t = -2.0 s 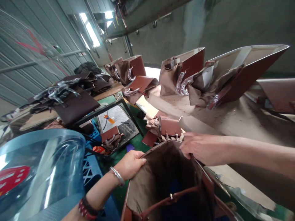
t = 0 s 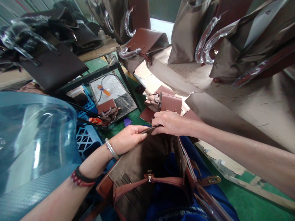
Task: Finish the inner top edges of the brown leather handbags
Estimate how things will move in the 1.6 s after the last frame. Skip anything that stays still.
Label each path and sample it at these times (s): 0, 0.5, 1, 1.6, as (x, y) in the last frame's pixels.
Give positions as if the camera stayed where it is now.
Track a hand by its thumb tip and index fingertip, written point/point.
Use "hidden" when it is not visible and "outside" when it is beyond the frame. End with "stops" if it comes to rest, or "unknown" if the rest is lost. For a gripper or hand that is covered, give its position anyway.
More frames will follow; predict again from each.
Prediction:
brown leather handbag with taupe lining: (150, 172) (148, 173) (161, 174) (159, 171)
left hand: (151, 137)/(158, 133) (152, 139)/(158, 136) (156, 137)/(154, 143) (161, 132)/(161, 132)
right hand: (152, 133)/(158, 130) (152, 132)/(156, 132) (162, 135)/(159, 129) (162, 129)/(162, 128)

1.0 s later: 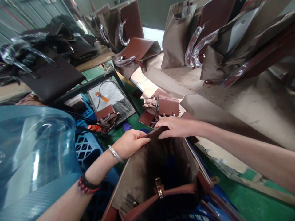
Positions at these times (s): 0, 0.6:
left hand: (152, 140)/(151, 146) (157, 135)/(157, 135)
right hand: (158, 137)/(156, 132) (159, 131)/(158, 131)

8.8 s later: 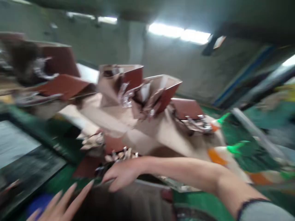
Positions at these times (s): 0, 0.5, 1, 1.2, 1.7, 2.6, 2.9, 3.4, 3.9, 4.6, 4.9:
brown leather handbag with taupe lining: hidden hidden (139, 207) (131, 220) outside outside outside outside outside outside outside

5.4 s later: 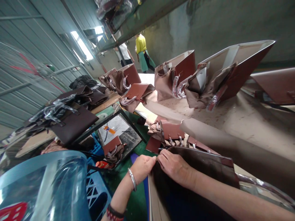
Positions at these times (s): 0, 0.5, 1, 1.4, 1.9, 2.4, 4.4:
brown leather handbag with taupe lining: (191, 189) (193, 191) (198, 189) (196, 187) (197, 188) (193, 185) (205, 179)
left hand: (157, 157)/(150, 167) (163, 159)/(161, 171) (163, 161)/(166, 169) (165, 159)/(165, 172) (163, 161)/(165, 170) (164, 158)/(165, 166) unknown
right hand: (161, 161)/(161, 163) (169, 165)/(167, 168) (163, 159)/(168, 170) (167, 159)/(169, 170) (165, 164)/(166, 172) (166, 156)/(168, 168) (180, 170)/(174, 164)

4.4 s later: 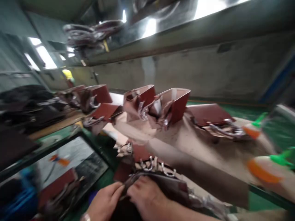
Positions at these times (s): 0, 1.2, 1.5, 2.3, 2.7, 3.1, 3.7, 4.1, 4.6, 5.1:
brown leather handbag with taupe lining: (154, 200) outside outside outside outside outside outside outside outside outside
right hand: (133, 198)/(128, 192) (132, 180)/(131, 180) (131, 181)/(131, 182) (131, 184)/(131, 185) (130, 183)/(132, 186) (130, 183)/(135, 184) (121, 187)/(126, 189) (120, 190)/(126, 192) (119, 189)/(125, 191) (120, 188)/(124, 188)

